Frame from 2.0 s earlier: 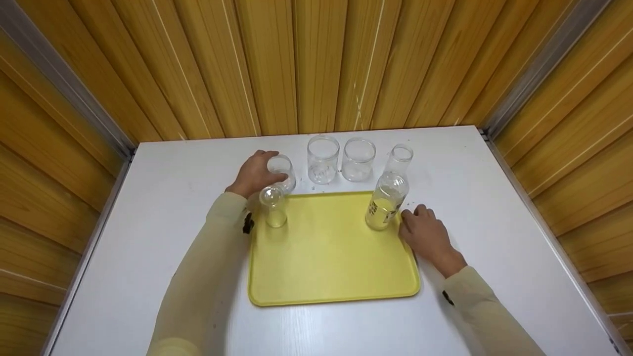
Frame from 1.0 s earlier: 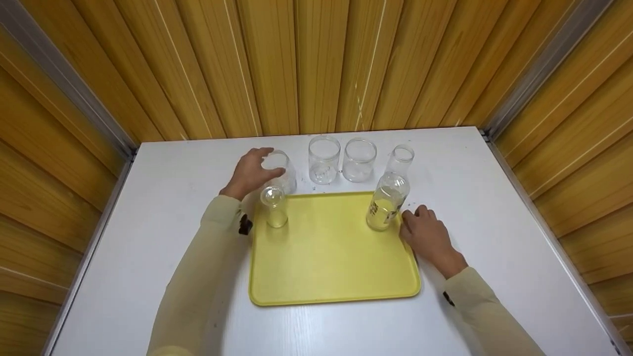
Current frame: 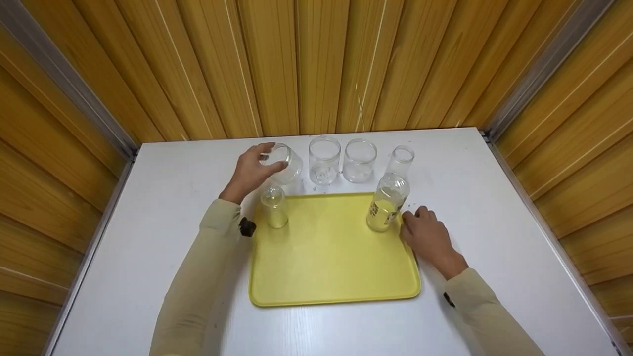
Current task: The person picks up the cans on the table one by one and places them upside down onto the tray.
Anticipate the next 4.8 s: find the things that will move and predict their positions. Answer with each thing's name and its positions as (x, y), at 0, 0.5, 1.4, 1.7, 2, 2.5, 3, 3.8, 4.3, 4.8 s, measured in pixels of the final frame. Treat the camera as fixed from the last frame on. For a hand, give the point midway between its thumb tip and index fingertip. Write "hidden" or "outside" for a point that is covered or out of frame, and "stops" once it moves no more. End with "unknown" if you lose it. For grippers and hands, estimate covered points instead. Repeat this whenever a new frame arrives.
short wide clear jar: (285, 164) (285, 162) (285, 161) (286, 161) (286, 160) (288, 160) (290, 159) (297, 159) (301, 159) (305, 161)

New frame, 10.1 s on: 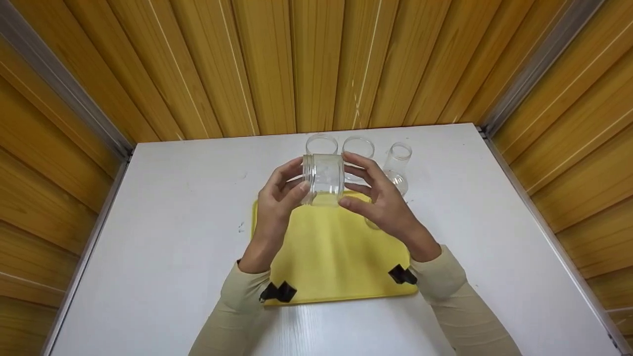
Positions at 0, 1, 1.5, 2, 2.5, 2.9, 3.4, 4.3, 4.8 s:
short wide clear jar: (323, 179) (327, 183) (328, 183) (330, 182) (333, 184) (335, 186) (339, 190) (340, 201) (342, 208)
left hand: (310, 175) (313, 178) (314, 181) (296, 178) (273, 175) (257, 178) (254, 184) (255, 198) (256, 201)
right hand: (348, 180) (345, 184) (346, 186) (349, 186) (350, 188) (349, 189) (349, 193) (346, 204) (346, 211)

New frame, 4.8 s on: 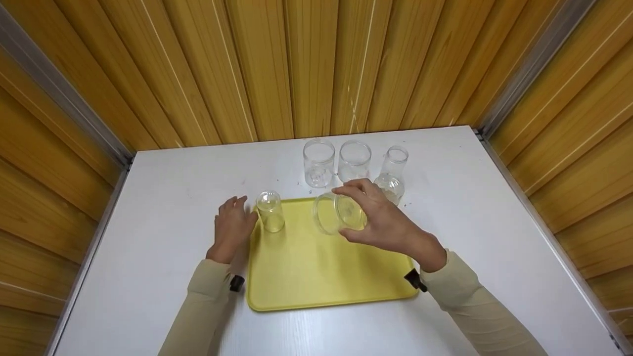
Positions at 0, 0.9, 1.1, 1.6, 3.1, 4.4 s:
short wide clear jar: (338, 213) (338, 222) (339, 224) (340, 226) (342, 239) (342, 252)
left hand: (254, 207) (257, 218) stops
right hand: (342, 215) (342, 224) (342, 226) (342, 229) (342, 241) (340, 254)

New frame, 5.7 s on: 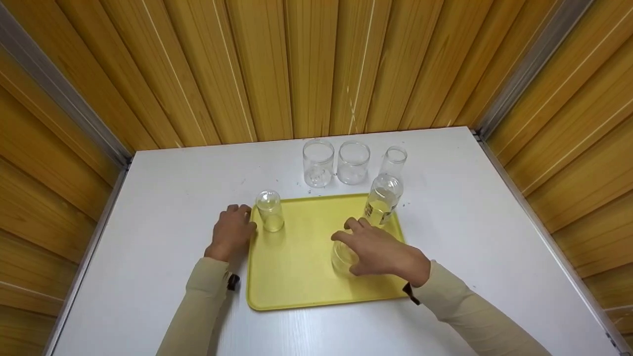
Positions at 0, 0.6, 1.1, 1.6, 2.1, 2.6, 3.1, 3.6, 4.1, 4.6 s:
short wide clear jar: (351, 254) (362, 254) (371, 254) (380, 256) stops
right hand: (350, 256) (362, 256) (373, 257) (382, 258) (382, 260) (382, 262) (378, 253) (372, 237) (369, 221) (382, 197)

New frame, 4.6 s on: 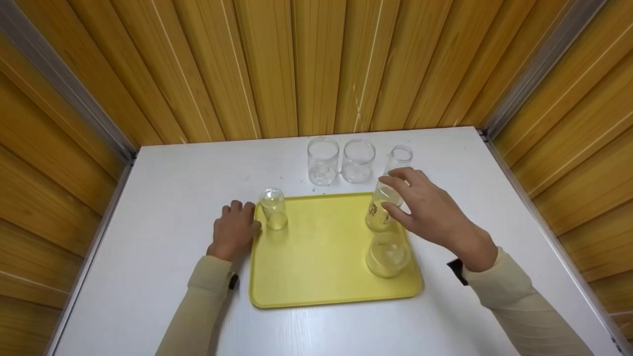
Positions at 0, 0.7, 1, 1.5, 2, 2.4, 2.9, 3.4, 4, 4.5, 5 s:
right hand: (388, 196) (407, 169) (410, 163) (412, 154) (411, 146) (411, 147) (407, 149) (406, 154) (402, 157) (403, 157) (409, 156)

